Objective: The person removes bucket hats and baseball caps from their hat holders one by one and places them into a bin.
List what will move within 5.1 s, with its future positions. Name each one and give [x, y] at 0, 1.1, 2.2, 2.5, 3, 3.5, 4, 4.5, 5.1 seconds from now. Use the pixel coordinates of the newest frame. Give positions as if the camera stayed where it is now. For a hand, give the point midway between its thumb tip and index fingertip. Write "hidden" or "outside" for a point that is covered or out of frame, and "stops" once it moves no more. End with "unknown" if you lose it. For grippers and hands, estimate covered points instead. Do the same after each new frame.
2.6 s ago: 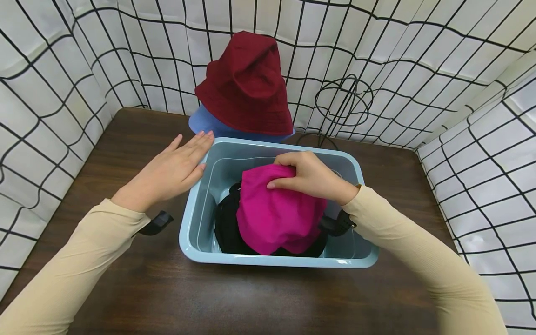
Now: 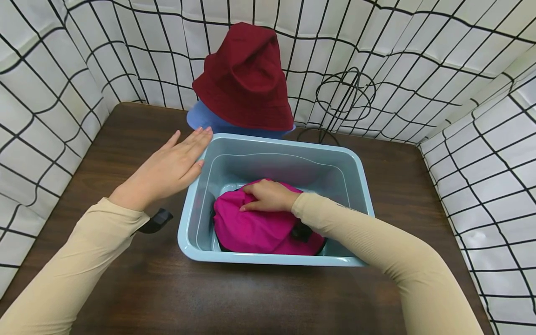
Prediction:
right hand: [230, 205] [235, 201] [239, 174] [244, 161] [257, 136] [266, 105] [266, 85] [266, 76] [260, 75]

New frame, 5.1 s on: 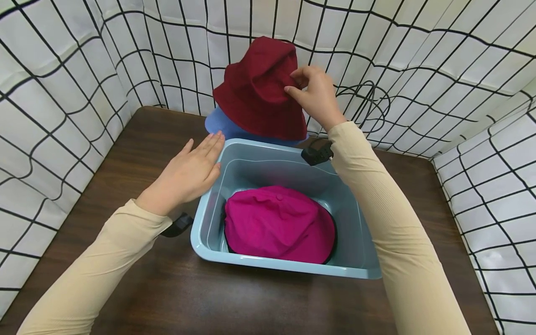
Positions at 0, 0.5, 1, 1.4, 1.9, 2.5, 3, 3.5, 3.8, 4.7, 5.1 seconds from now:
dark red bucket hat: [261, 92] [262, 93] [265, 92] [266, 93] [267, 93] [265, 92] [262, 97] [264, 97] [267, 94] [273, 91] [280, 86]
right hand: [279, 84] [278, 87] [287, 80] [292, 82] [292, 76] [283, 77] [273, 83] [282, 81] [290, 70] [291, 61] [300, 51]

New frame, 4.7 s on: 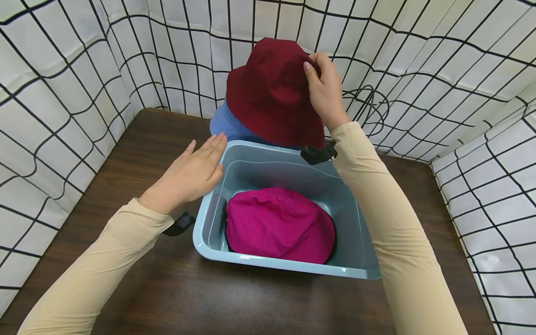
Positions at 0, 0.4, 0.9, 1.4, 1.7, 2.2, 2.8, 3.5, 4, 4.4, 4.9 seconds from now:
dark red bucket hat: [275, 94] [282, 89] [286, 91] [292, 89] [303, 87] [317, 91] [326, 98] [340, 121] [331, 164] [317, 194] [308, 217]
right hand: [293, 65] [302, 56] [297, 61] [302, 58] [317, 55] [334, 57] [349, 60] [373, 82] [362, 121] [342, 149] [321, 171]

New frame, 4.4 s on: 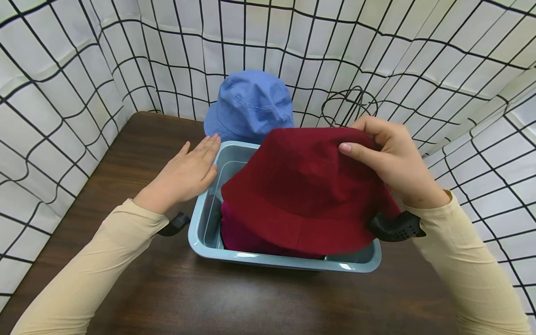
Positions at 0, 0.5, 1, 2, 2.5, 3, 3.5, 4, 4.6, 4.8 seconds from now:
dark red bucket hat: [308, 191] [300, 213] [287, 207] [279, 201] [275, 206] [272, 208] [269, 209] [271, 209] [281, 209] [281, 209]
right hand: [330, 146] [311, 168] [287, 169] [287, 166] [268, 189] [261, 200] [259, 203] [258, 200] [259, 167] [263, 154]

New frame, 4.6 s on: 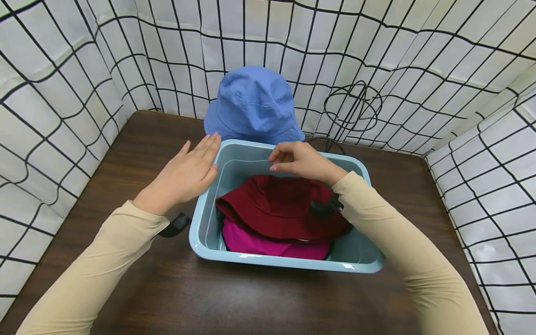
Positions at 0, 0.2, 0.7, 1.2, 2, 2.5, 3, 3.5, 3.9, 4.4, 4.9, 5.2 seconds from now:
blue bucket hat: [255, 107] [255, 107] [255, 107] [255, 107] [255, 107] [255, 107] [253, 108] [256, 107] [260, 102] [273, 99] [284, 91] [285, 94]
right hand: [261, 166] [264, 153] [273, 131] [274, 109] [265, 83] [254, 85] [254, 90] [262, 78] [272, 65] [300, 72] [311, 61] [302, 61]

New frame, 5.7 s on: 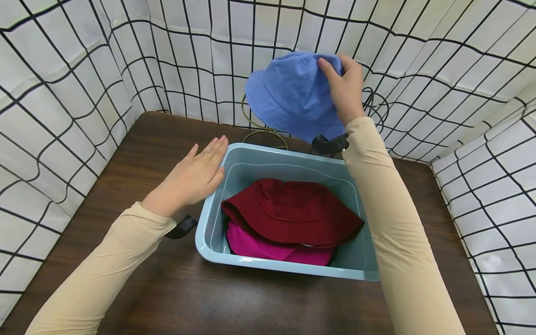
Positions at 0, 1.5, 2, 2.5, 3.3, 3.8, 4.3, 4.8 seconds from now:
blue bucket hat: [298, 96] [335, 94] [326, 121] [317, 163] [304, 209] [299, 213] [293, 213] [294, 213]
right hand: [310, 63] [365, 47] [359, 71] [343, 105] [314, 155] [293, 171] [292, 174] [302, 163]

